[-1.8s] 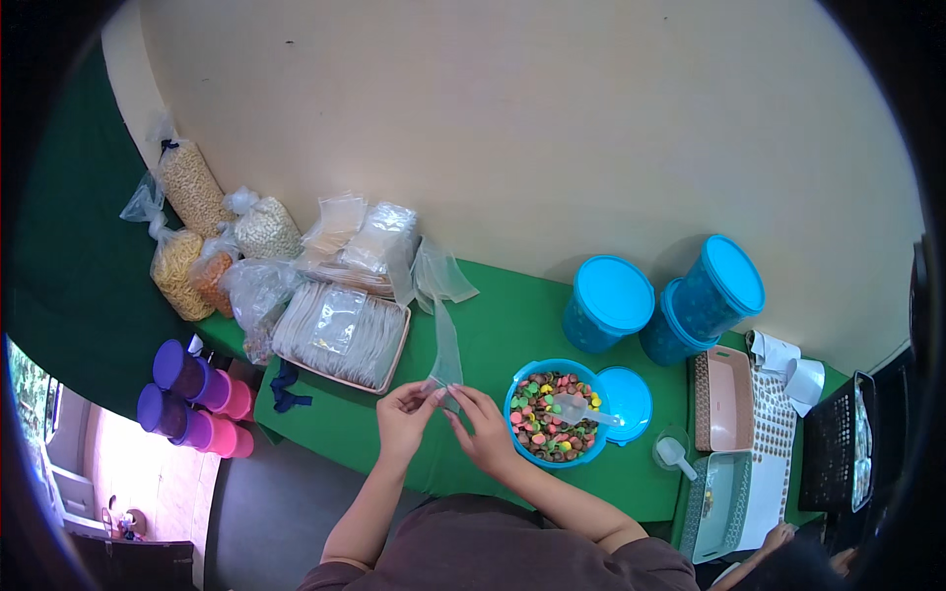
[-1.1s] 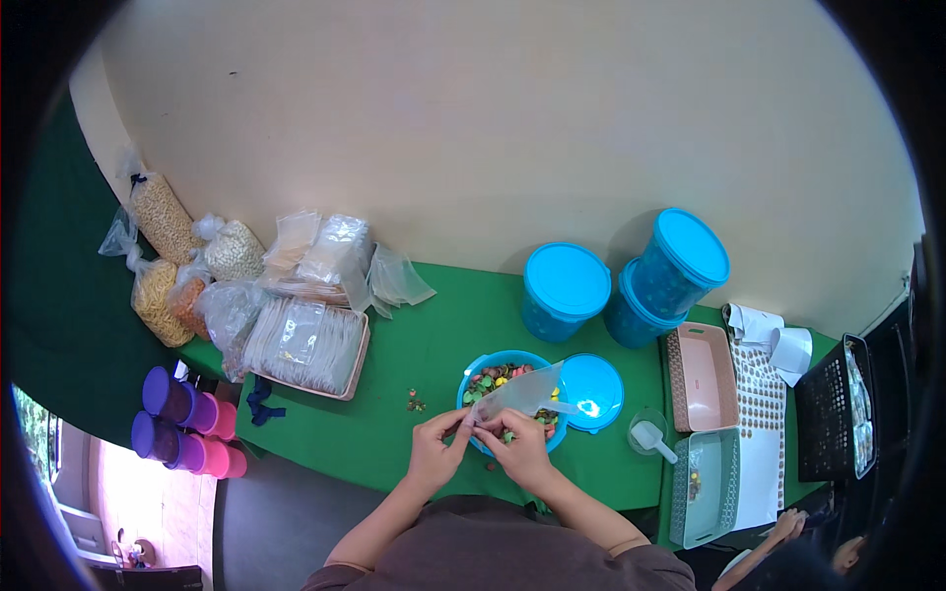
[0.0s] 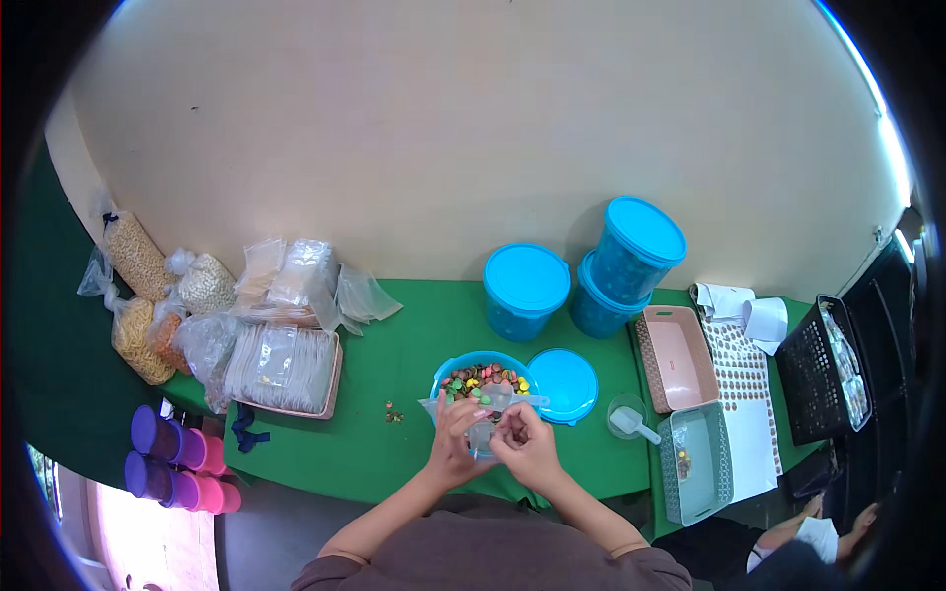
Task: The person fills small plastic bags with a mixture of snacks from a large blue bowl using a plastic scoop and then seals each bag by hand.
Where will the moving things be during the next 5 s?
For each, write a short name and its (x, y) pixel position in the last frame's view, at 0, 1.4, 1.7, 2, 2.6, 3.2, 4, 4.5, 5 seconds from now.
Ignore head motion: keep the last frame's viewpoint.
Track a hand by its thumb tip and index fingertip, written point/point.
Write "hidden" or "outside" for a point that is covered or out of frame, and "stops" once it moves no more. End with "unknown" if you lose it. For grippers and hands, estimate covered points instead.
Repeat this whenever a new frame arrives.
small clear zip bag: (467, 415) (371, 410) (399, 407) (404, 417) (409, 415) (418, 418) (420, 427) (404, 439) (405, 420)
translucent plastic scoop: (507, 399) (500, 396) (498, 390) (493, 425) (504, 398) (508, 429) (482, 415) (461, 420) (485, 402)
left hand: (504, 447)/(484, 413) (344, 398)/(336, 372) (421, 413)/(403, 380) (428, 427)/(412, 393) (430, 424)/(416, 390) (441, 428)/(426, 398) (443, 417)/(425, 402) (425, 428)/(414, 415) (445, 438)/(431, 391)
right hand: (493, 437)/(501, 426) (509, 408)/(517, 398) (517, 404)/(517, 395) (521, 421)/(518, 420) (525, 405)/(529, 405) (518, 426)/(532, 431) (489, 414)/(490, 412) (479, 416)/(475, 414) (505, 393)/(505, 395)

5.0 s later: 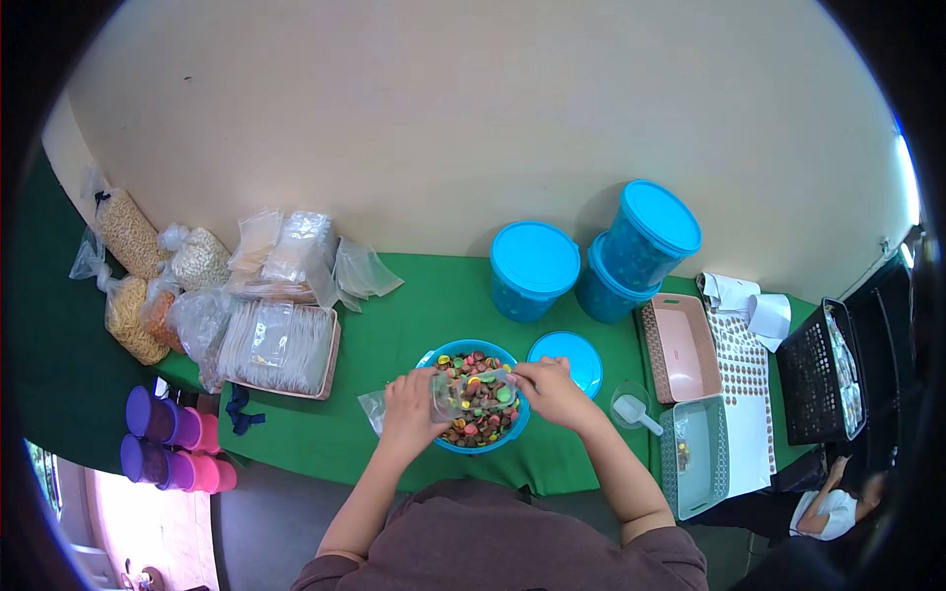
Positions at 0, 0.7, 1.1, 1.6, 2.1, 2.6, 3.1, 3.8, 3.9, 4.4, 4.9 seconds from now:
small clear zip bag: (406, 405) (460, 389) (400, 385) (395, 390) (413, 396) (451, 403) (454, 404) (432, 388) (438, 403) (474, 421) (495, 434)
left hand: (448, 424)/(435, 376) (486, 408)/(455, 365) (425, 383)/(391, 362) (417, 389)/(386, 367) (432, 403)/(404, 373) (480, 424)/(463, 374) (481, 420)/(465, 371) (395, 362)/(397, 349) (404, 371)/(415, 363) (469, 403)/(468, 396) (465, 407)/(479, 394)
right hand: (512, 380)/(511, 381) (514, 373)/(519, 369) (506, 370)/(517, 364) (498, 394)/(504, 389) (500, 383)/(511, 385) (508, 379)/(515, 373) (507, 377)/(519, 372) (508, 396)/(512, 387) (507, 390)/(511, 372) (487, 404)/(481, 397) (522, 415)/(508, 411)

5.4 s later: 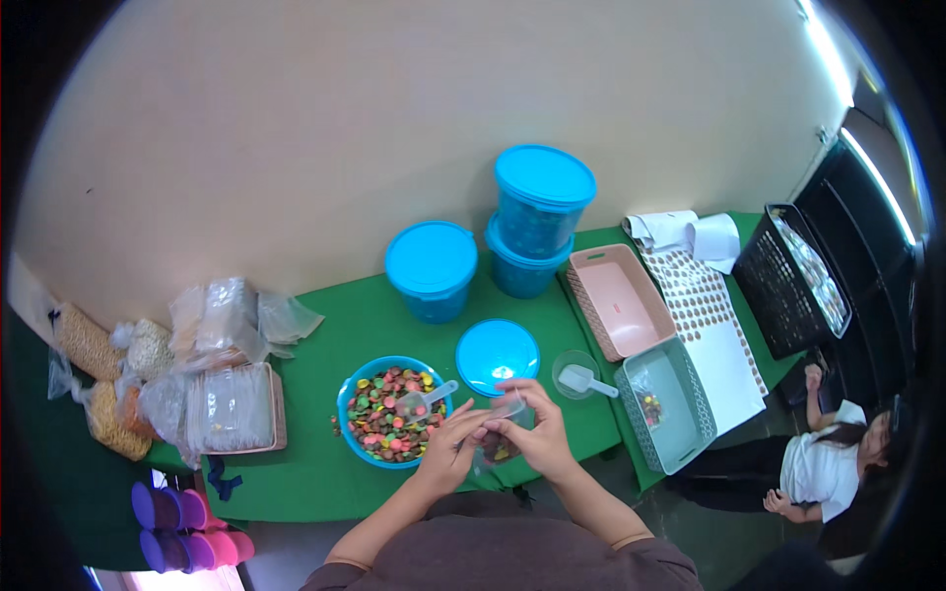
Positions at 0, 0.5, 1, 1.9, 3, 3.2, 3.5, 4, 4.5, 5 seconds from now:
small clear zip bag: (500, 436) (581, 410) (653, 399) hidden hidden hidden hidden hidden hidden hidden
small clear zip bag: hidden hidden hidden hidden (327, 435) (372, 432) (336, 431) (331, 439) (278, 448) (295, 454)
left hand: (486, 429)/(498, 414) (561, 386)/(571, 370) (500, 394)/(494, 364) (264, 427)/(245, 418) (393, 447)/(357, 405) (387, 439)/(355, 406) (347, 429)/(305, 399) (284, 434)/(280, 421) (255, 436)/(235, 436) (299, 439)/(266, 431)
right hand: (498, 410)/(508, 389) (590, 442)/(591, 409) (671, 394)/(682, 388) (289, 428)/(269, 402) (376, 431)/(372, 419) (389, 421)/(385, 408) (397, 409)/(388, 407) (391, 430)/(387, 439) (443, 478)/(429, 468) (433, 485)/(423, 478)

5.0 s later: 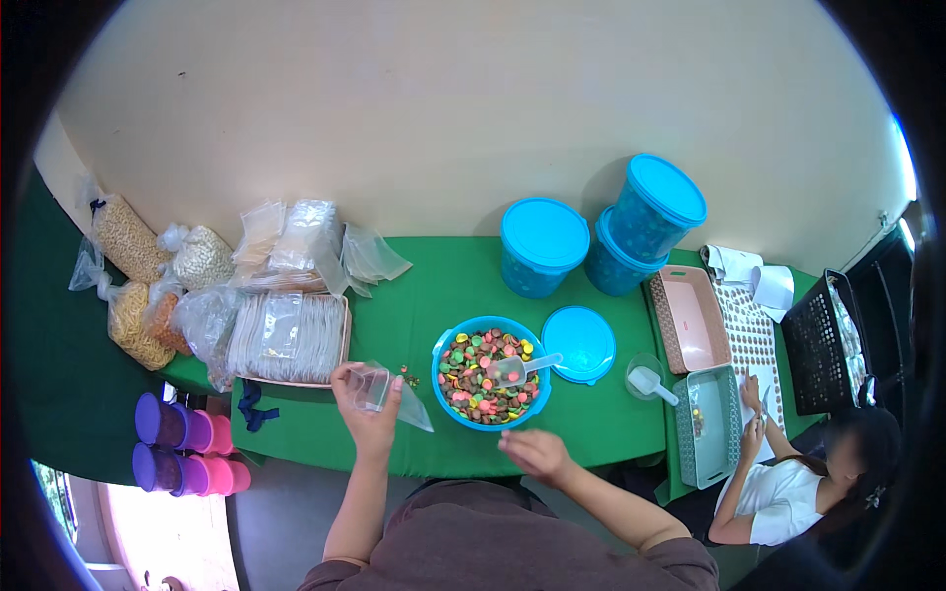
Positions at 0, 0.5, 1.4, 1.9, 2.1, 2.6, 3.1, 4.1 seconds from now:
small clear zip bag: (387, 396) (410, 399) (421, 403) (408, 396) (408, 390) (437, 378) (487, 356) (425, 337)
translucent plastic scoop: (513, 371) (512, 374) (499, 359) (488, 368) (502, 362) (509, 357) (518, 339) (517, 338)
left hand: (397, 380)/(357, 365) (445, 404)/(403, 366) (453, 397)/(424, 373) (451, 393)/(428, 358) (450, 391)/(429, 353) (491, 387)/(485, 342) (519, 373)/(493, 325) (444, 322)/(416, 306)
right hand: (509, 453)/(505, 444) (530, 381)/(533, 363) (510, 359)/(508, 352) (508, 362)/(509, 357) (523, 352)/(523, 352) (532, 352)/(536, 350) (534, 328)/(547, 329) (533, 337)/(540, 330)

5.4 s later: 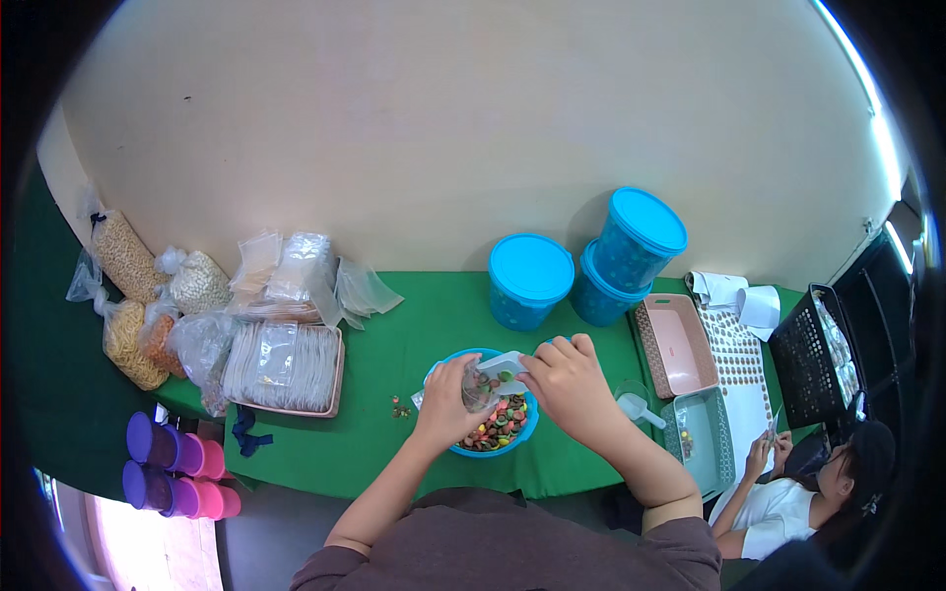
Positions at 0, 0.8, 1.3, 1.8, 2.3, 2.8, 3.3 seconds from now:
small clear zip bag: (466, 389) (432, 378) (485, 411) (504, 430) (604, 399) (631, 422) (636, 445)
translucent plastic scoop: (501, 374) (502, 398) (507, 397) stops
left hand: (494, 406)/(476, 359) (417, 358)/(407, 329) (477, 393)/(475, 389) (477, 397)/(488, 392) (609, 437)/(597, 387) (631, 415)/(634, 410) (621, 408)/(625, 406)
right hand: (524, 380)/(526, 365) (519, 403)/(522, 391) (492, 400)/(483, 390) (530, 416)/(511, 412) (596, 416)/(605, 389) (643, 413)/(638, 409) (665, 412)/(644, 411)

